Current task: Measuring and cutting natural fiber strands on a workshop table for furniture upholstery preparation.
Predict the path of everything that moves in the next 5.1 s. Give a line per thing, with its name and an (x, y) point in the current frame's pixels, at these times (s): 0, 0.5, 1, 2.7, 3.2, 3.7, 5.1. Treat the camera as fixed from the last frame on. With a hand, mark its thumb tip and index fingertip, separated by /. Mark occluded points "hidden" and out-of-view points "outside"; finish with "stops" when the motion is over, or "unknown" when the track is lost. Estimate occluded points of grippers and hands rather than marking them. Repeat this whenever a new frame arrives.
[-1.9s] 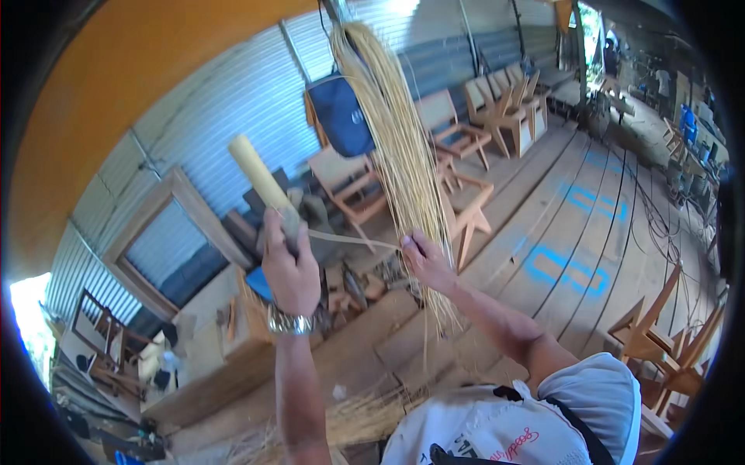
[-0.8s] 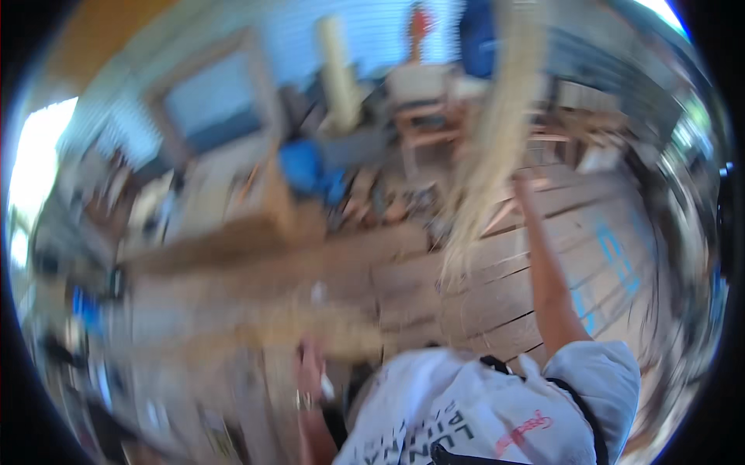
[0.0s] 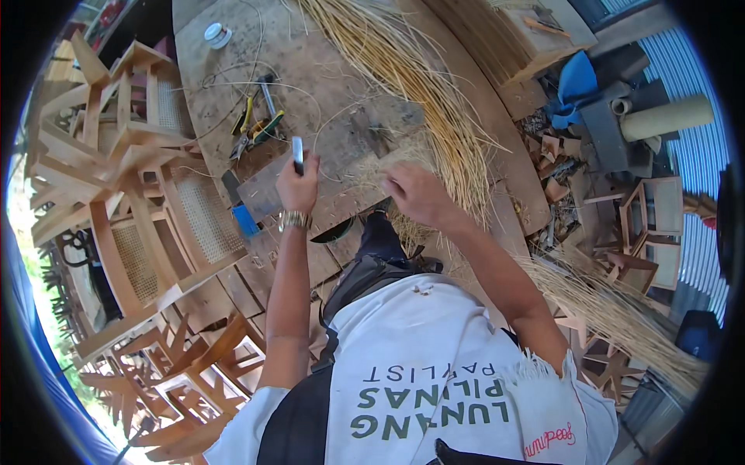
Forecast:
knife with metal blade and white handle: (298, 156) (310, 101) (317, 83) (323, 56) (334, 66) (335, 67) (363, 112)
thin rattan strand: hidden hidden hidden (352, 81) (358, 90) (362, 98) (407, 196)
left hand: (316, 155)/(304, 158) (307, 109)/(306, 108) (320, 89)/(322, 93) (337, 65)/(338, 64) (348, 72)/(345, 70) (352, 75)/(347, 72) (359, 115)/(348, 118)
right hand: (392, 180)/(390, 170) (348, 93)/(348, 71) (512, 264)/(510, 258) (364, 102)/(365, 106) (375, 109)/(378, 109) (375, 120)/(378, 119) (448, 273)/(454, 273)

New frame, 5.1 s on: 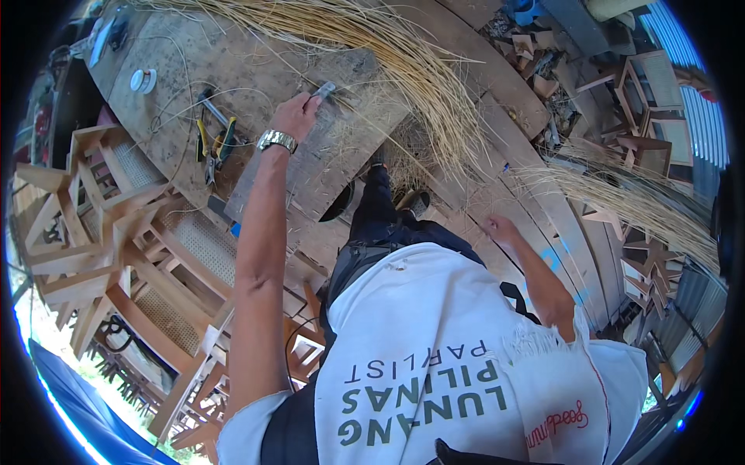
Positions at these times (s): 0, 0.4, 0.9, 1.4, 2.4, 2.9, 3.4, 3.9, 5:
knife with metal blade and white handle: (321, 93) (328, 99) (322, 95) (325, 95) (326, 90) (326, 95) (319, 100) (341, 101) (324, 163)
thin rattan strand: (407, 153) (354, 111) (392, 149) (390, 140) (418, 167) (353, 107) (434, 186) (470, 199) outside
left hand: (318, 98)/(310, 105) (324, 103)/(317, 112) (320, 99)/(313, 108) (321, 99)/(314, 109) (322, 99)/(314, 107) (325, 99)/(318, 108) (331, 106)/(318, 114) (344, 108)/(339, 95) (337, 171)/(335, 166)
right hand: (477, 220)/(484, 216) (363, 120)/(370, 118) (429, 196)/(440, 176) (447, 195)/(449, 194) (485, 235)/(485, 230) (365, 117)/(372, 123) (575, 328)/(578, 328) (518, 269)/(518, 270) (263, 48)/(265, 48)

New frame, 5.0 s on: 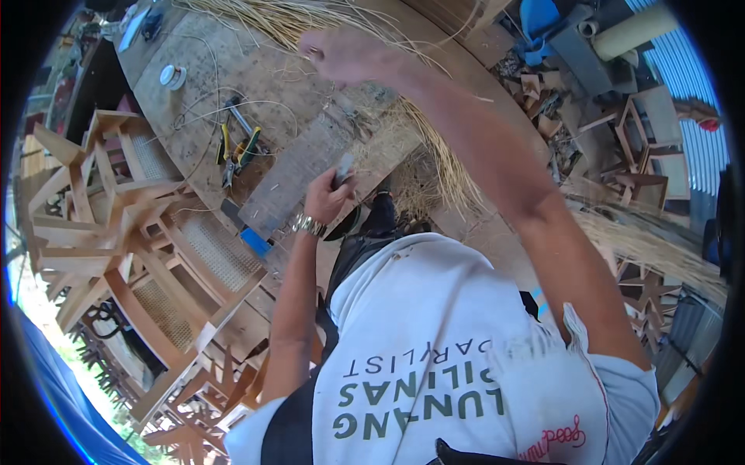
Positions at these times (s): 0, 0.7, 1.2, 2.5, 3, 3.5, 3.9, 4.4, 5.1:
knife with metal blade and white handle: (342, 171) (312, 128) (310, 130) (344, 108) (348, 109) (353, 116) (349, 106) (354, 111) (352, 113)
thin rattan strand: (448, 40) (328, 81) (337, 93) (361, 115) (441, 205) (372, 127) (433, 195) (370, 125) (401, 168)
left hand: (354, 180)/(351, 175) (324, 132)/(322, 132) (323, 134)/(322, 135) (343, 113)/(333, 121) (346, 114)/(335, 120) (353, 120)/(342, 126) (349, 115)/(337, 121) (354, 117)/(342, 123) (357, 116)/(343, 123)
right hand: (315, 54)/(315, 54) (348, 87)/(353, 87) (359, 113)/(364, 111) (371, 125)/(375, 130) (522, 305)/(525, 302) (378, 142)/(378, 148) (509, 293)/(510, 289) (379, 142)/(382, 144) (436, 219)/(444, 204)

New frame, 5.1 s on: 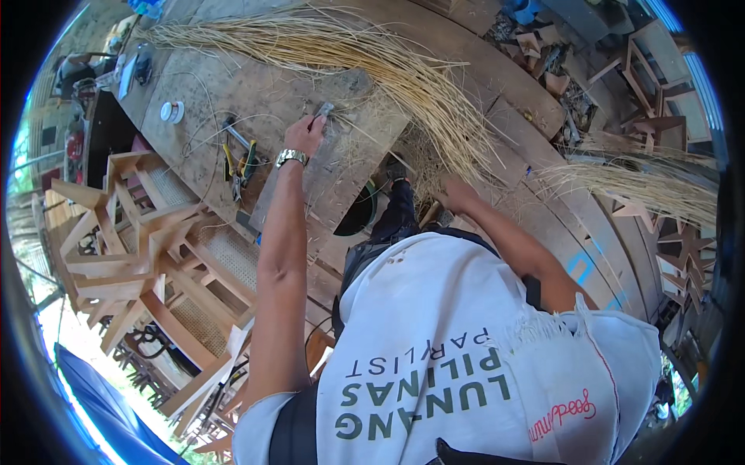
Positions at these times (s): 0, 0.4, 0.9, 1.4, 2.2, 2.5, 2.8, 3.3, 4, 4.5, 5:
knife with metal blade and white handle: (321, 114) (324, 108) (324, 110) (329, 121) (374, 77) (390, 86) (572, 157) outside (667, 143) (662, 125) (653, 78)
thin rattan strand: (390, 152) (361, 124) (377, 137) (470, 218) (512, 310) (508, 311) (571, 182) (564, 153) (666, 166) (678, 170) (690, 175)
left hand: (325, 115)/(318, 124) (327, 113)/(320, 123) (325, 115)/(319, 125) (344, 120)/(337, 129) (372, 103)/(357, 81) (384, 88)/(381, 82) (565, 177)/(577, 149) outside (670, 143)/(665, 142) (679, 151)/(674, 149) (667, 105)/(659, 101)
right hand: (436, 196)/(444, 179) (384, 132)/(399, 126) (407, 155)/(413, 161) (561, 337)/(567, 329) (540, 298)/(537, 299) (539, 284)/(537, 284) (571, 198)/(566, 195) (575, 323)/(570, 329) (661, 188)/(656, 190) (669, 195)/(665, 192) (685, 233)/(678, 234)

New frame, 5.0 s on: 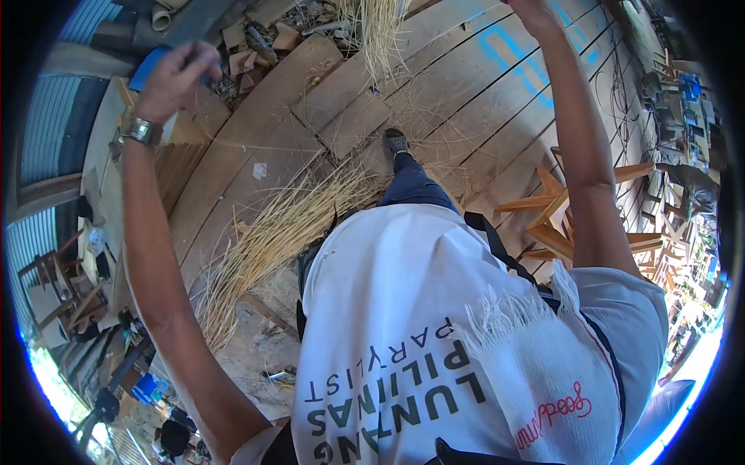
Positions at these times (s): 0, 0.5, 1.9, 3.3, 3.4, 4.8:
knife with metal blade and white handle: (175, 107) hidden (231, 277) (289, 377) (286, 379) (265, 360)
thin rattan strand: (306, 9) (277, 7) hidden hidden hidden hidden

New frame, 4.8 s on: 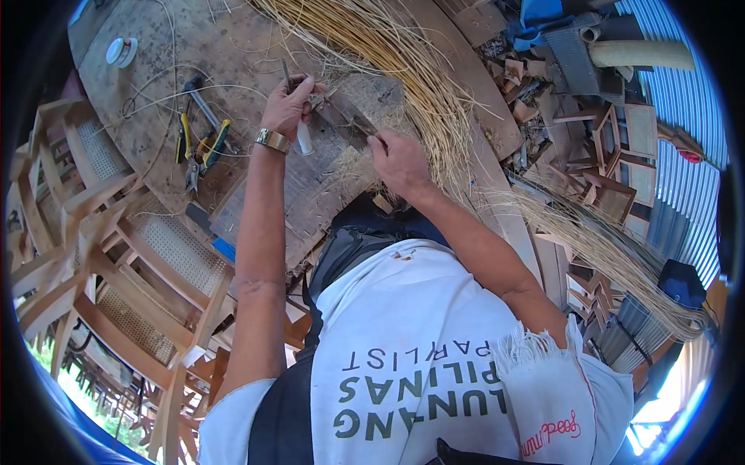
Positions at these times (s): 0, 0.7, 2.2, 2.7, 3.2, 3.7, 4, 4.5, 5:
knife with metal blade and white handle: (290, 88) (317, 127) (363, 138) (362, 139) (366, 135) (365, 145) stops
thin rattan strand: (347, 119) (351, 130) (391, 161) (409, 190) (390, 155) (412, 193) (394, 164) (411, 192) (385, 162)
left hand: (311, 78)/(311, 80) (301, 133)/(301, 137) (356, 150)/(346, 150) (354, 148)/(344, 148) (363, 143)/(353, 142) (364, 153)/(354, 152) (359, 146)/(349, 146) stops
right hand: (373, 144)/(379, 144) (372, 149)/(379, 152) (398, 176)/(398, 175) (454, 242)/(454, 241) (406, 171)/(400, 172) (446, 239)/(452, 221) (402, 179)/(396, 176) (466, 255)/(466, 255) (399, 175)/(394, 177)

